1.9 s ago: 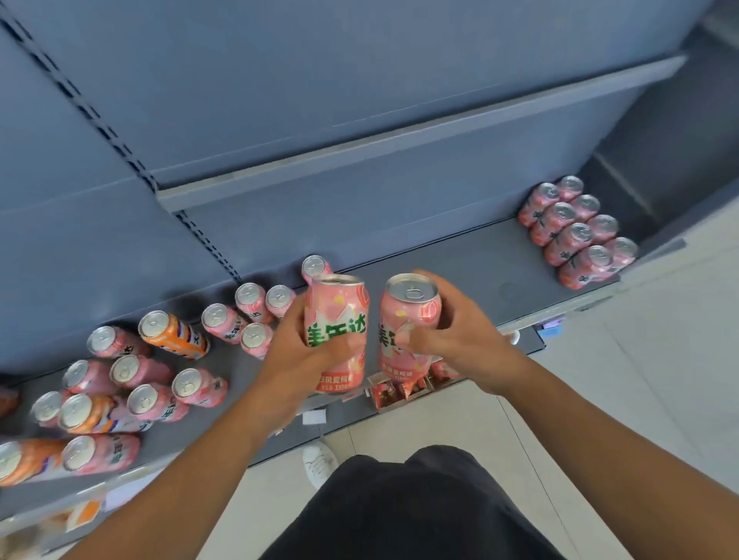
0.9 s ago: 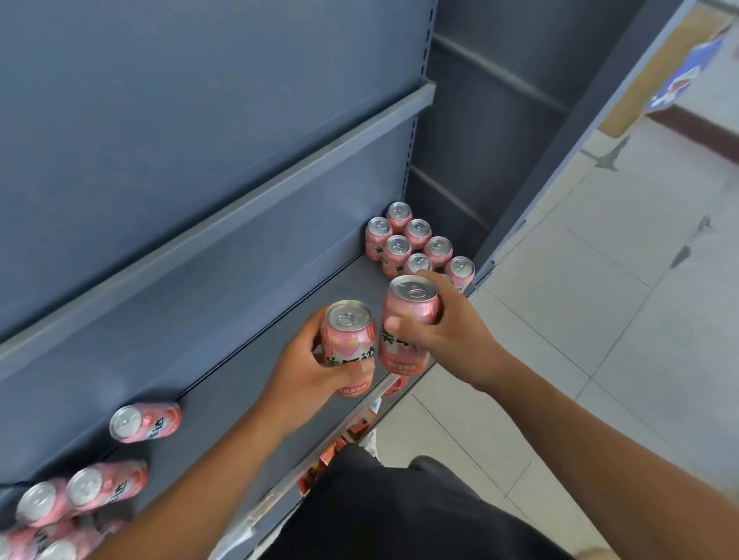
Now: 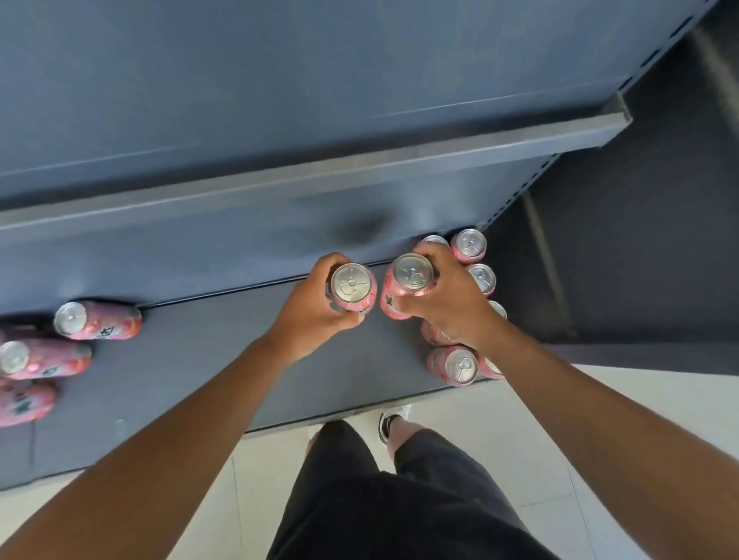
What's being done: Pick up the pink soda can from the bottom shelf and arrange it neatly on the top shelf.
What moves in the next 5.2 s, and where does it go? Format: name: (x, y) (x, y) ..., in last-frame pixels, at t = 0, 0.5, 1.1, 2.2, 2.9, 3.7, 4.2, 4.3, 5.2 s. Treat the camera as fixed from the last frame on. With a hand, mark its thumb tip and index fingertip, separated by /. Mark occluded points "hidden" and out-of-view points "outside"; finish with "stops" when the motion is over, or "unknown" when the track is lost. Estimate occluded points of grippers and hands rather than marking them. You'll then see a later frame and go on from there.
pink soda can: (351, 289) (361, 269) stops
pink soda can: (408, 284) (398, 261) stops
pink soda can: (25, 403) (25, 403) (25, 403) (25, 403) (25, 403) (25, 403) (3, 407) outside outside
pink soda can: (45, 358) (45, 358) (45, 358) (45, 358) (45, 358) (45, 358) (22, 367) (7, 370) outside
left hand: (368, 316)/(354, 269) (373, 287)/(361, 255) (360, 294)/(351, 263) outside outside outside outside outside outside
right hand: (393, 301)/(408, 260) (393, 278)/(400, 247) (398, 286)/(402, 260) (45, 542)/(32, 493) outside (7, 385)/(11, 333) outside outside outside

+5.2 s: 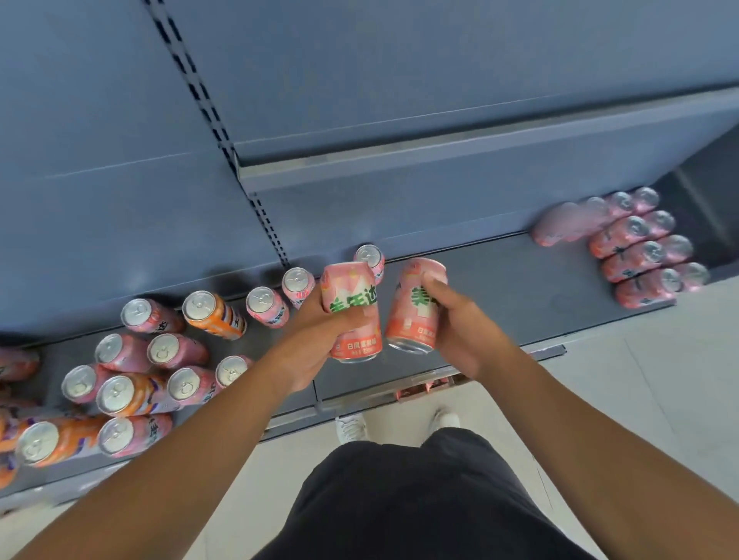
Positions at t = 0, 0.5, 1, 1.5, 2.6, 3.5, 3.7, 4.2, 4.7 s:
pink soda can: (351, 312) (520, 328) (655, 327) (625, 264) (569, 247) stops
pink soda can: (416, 305) (599, 338) (732, 341) (693, 269) (613, 234) (600, 239) stops
left hand: (379, 318)/(364, 287) (566, 347)/(549, 302) (706, 372)/(719, 312) (670, 293)/(673, 236) (603, 253)/(591, 220) (598, 252)/(582, 223) (603, 255)/(596, 226) (574, 292)/(562, 260) (489, 413)/(457, 377)
right hand: (420, 278)/(401, 285) (598, 347)/(614, 305) outside (702, 266)/(713, 235) (621, 235)/(627, 216) (621, 241)/(623, 225) (639, 238)/(629, 223) (627, 257)/(601, 241) (534, 377)/(503, 342)

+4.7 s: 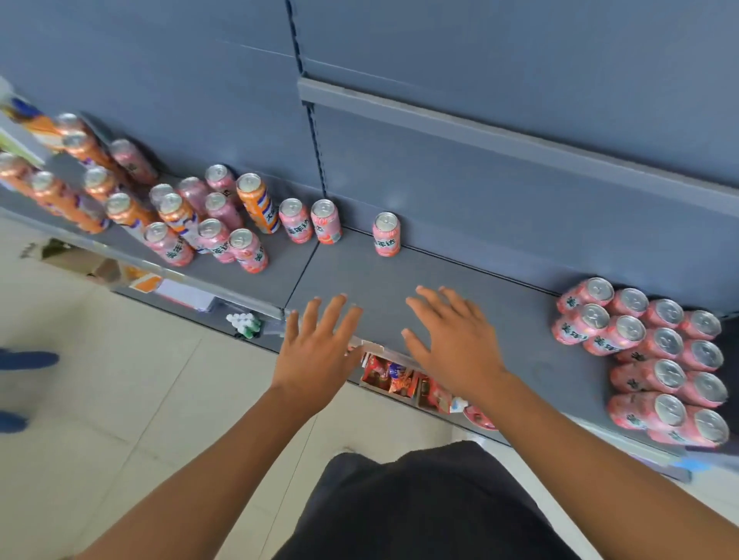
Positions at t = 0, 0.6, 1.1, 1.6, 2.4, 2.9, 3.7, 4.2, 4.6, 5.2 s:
pink soda can: (296, 219) (296, 219) (296, 219) (296, 219) (298, 232) (295, 231) (380, 262) (534, 374) (573, 386) (588, 353)
pink soda can: (387, 233) (387, 233) (387, 233) (387, 233) (372, 244) (344, 242) (429, 286) (607, 437) (646, 453) (675, 389)
left hand: (362, 343)/(358, 302) (305, 295)/(297, 264) (291, 257)/(287, 234) (287, 231)/(283, 204) (305, 226)/(289, 214) (288, 197)/(299, 210) (373, 295)/(392, 229) (559, 446)/(592, 375) (642, 434)/(640, 373) (640, 365)/(637, 324)
right hand: (408, 330)/(414, 307) (357, 284)/(364, 267) (362, 270)/(370, 259) (369, 236)/(387, 222) (357, 242)/(376, 237) (342, 209)/(336, 222) (389, 285)/(437, 251) (577, 435)/(648, 406) (649, 438)/(682, 424) (677, 371)/(703, 360)

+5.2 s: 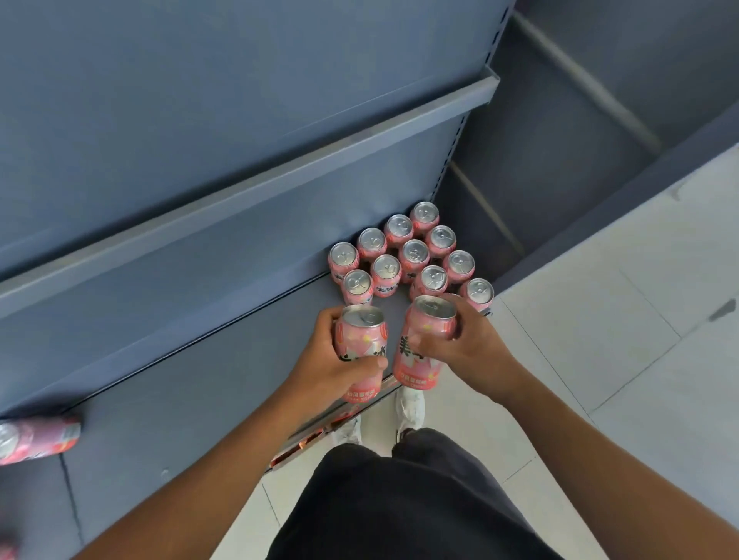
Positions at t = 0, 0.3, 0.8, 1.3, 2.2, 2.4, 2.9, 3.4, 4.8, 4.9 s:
pink soda can: (361, 350) (372, 320) (376, 312) stops
pink soda can: (424, 341) (427, 306) (408, 292) (402, 298) stops
left hand: (383, 363)/(359, 318) (398, 335)/(373, 292) (396, 322)/(368, 290) (393, 326)/(367, 301) (326, 389)/(291, 372) (274, 464)/(228, 444) outside outside outside outside
right hand: (408, 341)/(419, 306) (412, 321)/(418, 283) (407, 312)/(402, 279) (410, 321)/(404, 284) (346, 353)/(325, 333) (294, 423)/(271, 395) outside outside outside/(20, 429) outside/(21, 434)

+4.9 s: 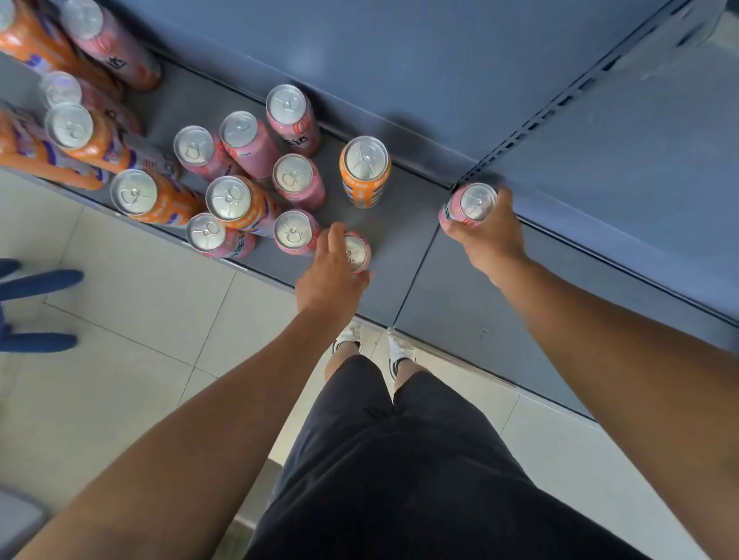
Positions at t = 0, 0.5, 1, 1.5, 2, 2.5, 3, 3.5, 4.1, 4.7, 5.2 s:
pink soda can: (353, 253) (352, 274) (399, 266) (459, 307) (689, 505) outside outside outside outside outside outside
pink soda can: (468, 207) (469, 238) (504, 275) (566, 362) outside outside outside outside outside outside outside
left hand: (368, 270)/(344, 231) (374, 286)/(345, 245) (388, 228)/(418, 239) (484, 380)/(495, 278) outside outside outside outside outside outside outside
right hand: (441, 219)/(479, 202) (460, 246)/(475, 226) (548, 262)/(514, 244) (549, 360)/(594, 332) outside outside outside outside outside outside outside

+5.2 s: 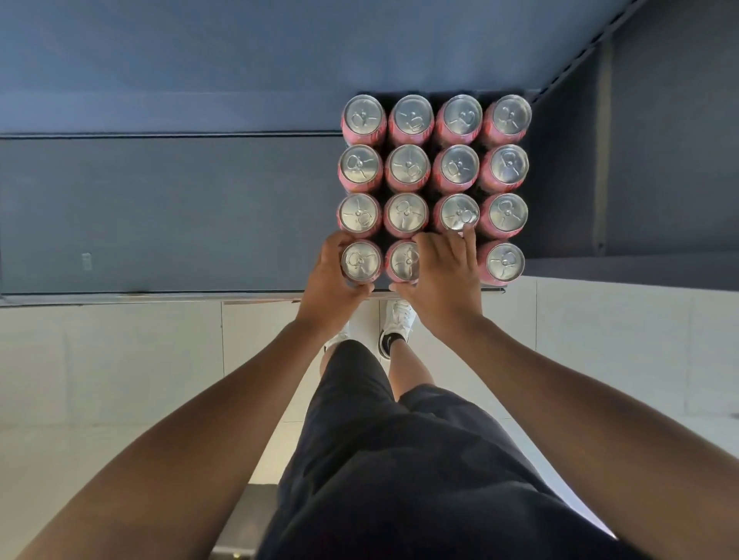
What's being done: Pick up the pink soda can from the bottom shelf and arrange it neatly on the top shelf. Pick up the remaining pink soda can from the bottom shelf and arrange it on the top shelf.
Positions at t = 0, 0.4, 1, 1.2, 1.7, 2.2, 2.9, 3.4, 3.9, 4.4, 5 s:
pink soda can: (361, 262) (357, 263) (350, 283) (350, 283) (350, 283) hidden hidden hidden hidden hidden hidden
pink soda can: (404, 262) (402, 263) (392, 293) (392, 293) (392, 293) hidden hidden hidden hidden hidden hidden
left hand: (377, 284)/(354, 236) (368, 292)/(355, 244) (259, 316)/(220, 267) (157, 364)/(103, 320) outside outside outside outside outside outside outside
right hand: (393, 289)/(421, 248) (386, 275)/(407, 237) (310, 289)/(303, 233) (204, 344)/(198, 281) outside outside outside outside outside outside outside

